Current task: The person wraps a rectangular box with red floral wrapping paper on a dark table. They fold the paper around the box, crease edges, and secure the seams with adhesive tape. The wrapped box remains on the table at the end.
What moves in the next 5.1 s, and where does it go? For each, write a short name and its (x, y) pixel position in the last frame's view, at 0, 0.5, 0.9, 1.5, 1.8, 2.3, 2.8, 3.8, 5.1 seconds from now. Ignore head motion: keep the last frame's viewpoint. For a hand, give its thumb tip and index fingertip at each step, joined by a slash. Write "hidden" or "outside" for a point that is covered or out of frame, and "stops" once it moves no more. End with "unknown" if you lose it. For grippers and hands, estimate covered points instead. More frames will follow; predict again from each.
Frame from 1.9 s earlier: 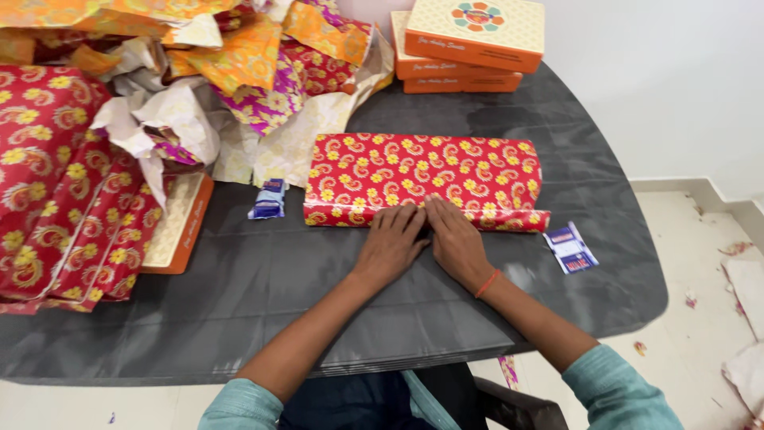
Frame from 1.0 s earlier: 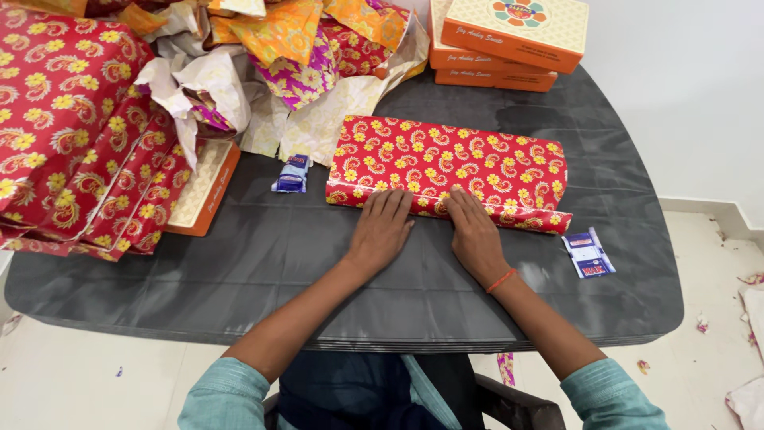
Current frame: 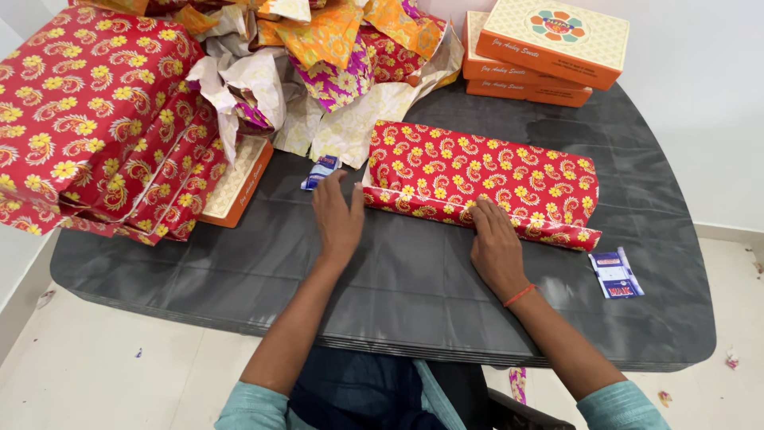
left hand: (360, 188)/(346, 173) (432, 212)/(431, 196) (431, 212)/(428, 198) (382, 199)/(375, 200) (368, 188)/(369, 189) (360, 189)/(357, 192) (405, 196)/(410, 187) (449, 234)/(465, 206) (427, 234)/(429, 198)

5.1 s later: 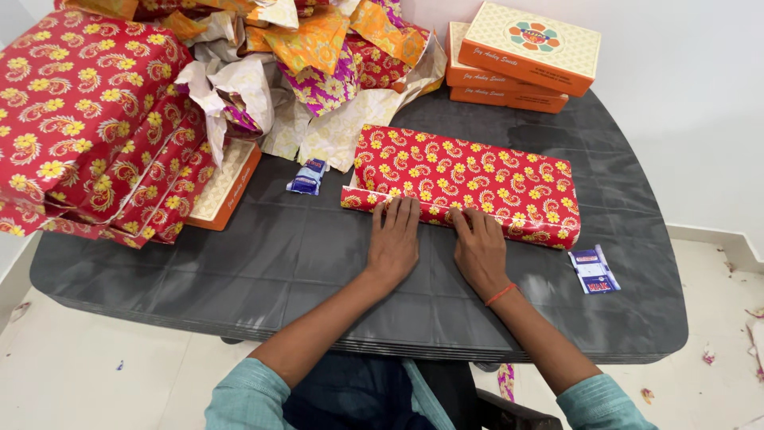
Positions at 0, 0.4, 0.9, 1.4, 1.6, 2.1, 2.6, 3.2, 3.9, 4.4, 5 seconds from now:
left hand: (414, 234)/(415, 200) (412, 237)/(414, 200) (402, 233)/(401, 198) (385, 206)/(380, 180) (446, 230)/(455, 206) (455, 238)/(466, 211) (454, 235)/(464, 213) (451, 239)/(464, 215) (452, 233)/(465, 212) (444, 218)/(451, 207) (415, 186)/(414, 177)
right hand: (463, 229)/(455, 207) (464, 233)/(454, 207) (465, 232)/(456, 209) (481, 226)/(472, 198) (488, 221)/(481, 194) (485, 224)/(480, 213) (488, 234)/(480, 215) (511, 243)/(509, 221) (523, 243)/(523, 224) (524, 243)/(524, 226) (492, 245)/(489, 225)

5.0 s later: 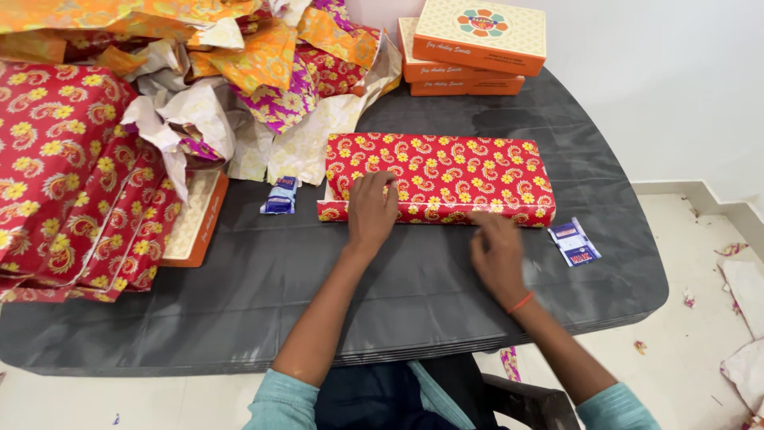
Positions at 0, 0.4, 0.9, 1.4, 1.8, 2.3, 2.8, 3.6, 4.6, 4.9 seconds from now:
box wrapped in red floral paper: (437, 178) (441, 180) (439, 186) (428, 195) (427, 185) (426, 175) (426, 167) (424, 168) stops
left hand: (393, 185)/(391, 177) (416, 141)/(401, 124) (428, 136)/(397, 145) (402, 173)/(370, 194) (392, 187)/(377, 210) (382, 181)/(377, 192) (425, 224)/(415, 193) (448, 244)/(445, 226) (485, 259)/(471, 236) (487, 255)/(470, 234)
right hand: (479, 233)/(473, 213) (428, 254)/(434, 225) (453, 244)/(450, 226) (481, 216)/(483, 199) (480, 191)/(476, 177) (477, 184)/(473, 173) (482, 190)/(476, 183) (482, 211)/(478, 202) (478, 218)/(474, 210) (473, 220)/(473, 212)

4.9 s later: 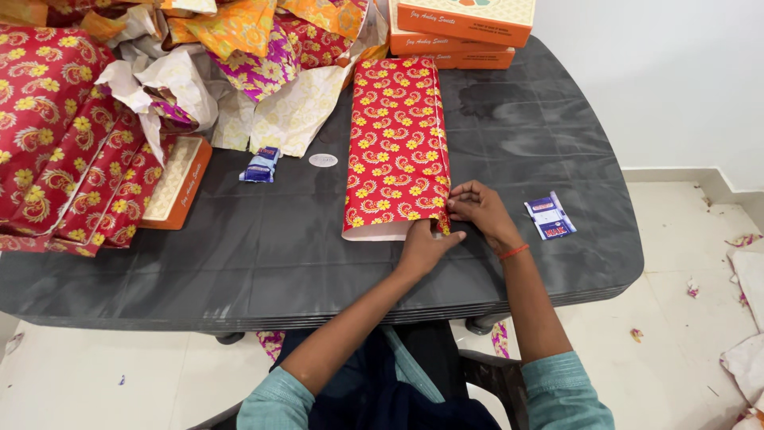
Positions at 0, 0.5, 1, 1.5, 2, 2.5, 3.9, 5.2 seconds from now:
left hand: (462, 236)/(447, 215) (435, 219)/(433, 217) (448, 224)/(447, 214) (455, 230)/(447, 215) (457, 226)/(446, 207) (456, 225)/(448, 215) (414, 211)/(407, 204) (426, 207)/(414, 194)
right hand: (451, 202)/(452, 194) (454, 200)/(456, 190) (451, 202)/(451, 174) (450, 202)/(450, 181) (451, 203)/(447, 171) (451, 201)/(447, 170) (445, 206)/(445, 171) (438, 205)/(442, 174)

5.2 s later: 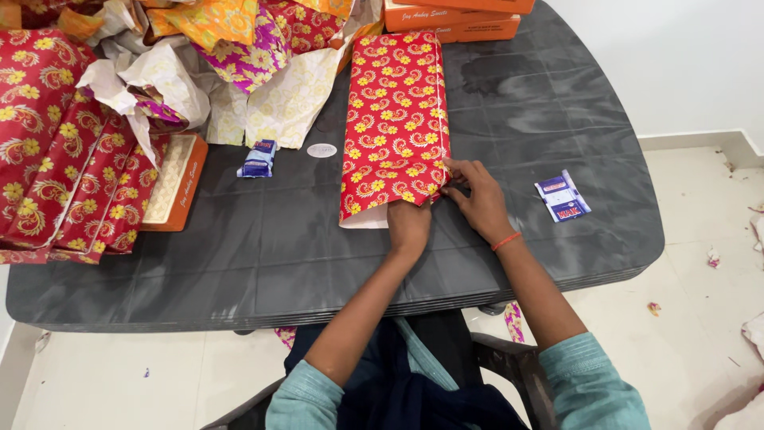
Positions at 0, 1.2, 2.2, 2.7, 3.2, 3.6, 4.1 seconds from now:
left hand: (431, 194)/(418, 180) (410, 198)/(408, 182) (356, 221)/(352, 215) (400, 205)/(403, 184) (413, 250)/(420, 234) (420, 217)/(418, 187) (414, 212)/(406, 188)
right hand: (443, 191)/(445, 159) (444, 187)/(445, 159) (440, 187)/(442, 162) (440, 190)/(436, 163) (440, 190)/(434, 162) stops

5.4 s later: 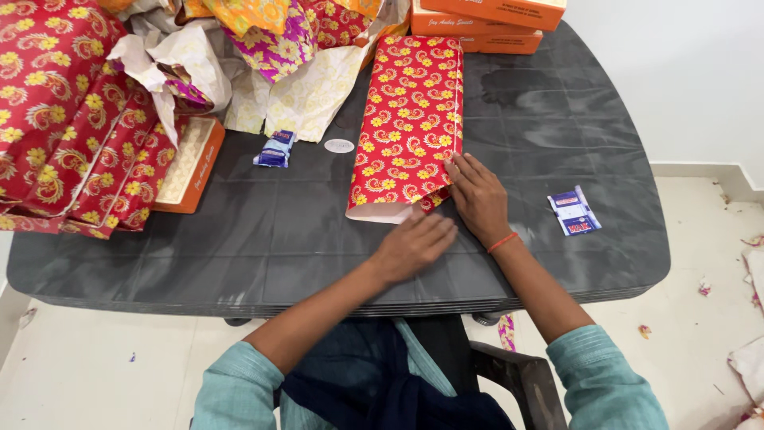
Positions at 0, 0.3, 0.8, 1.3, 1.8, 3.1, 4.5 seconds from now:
left hand: (440, 245)/(452, 227) (443, 224)/(442, 199) (426, 225)/(428, 199) (426, 206)/(420, 195) (425, 206)/(418, 195) (389, 231)/(382, 218) (335, 184)/(342, 176)
right hand: (450, 183)/(446, 159) (451, 184)/(446, 160) (450, 185)/(446, 159) (450, 184)/(446, 160) (445, 186)/(433, 166) (442, 184)/(429, 161) (444, 181)/(427, 156)

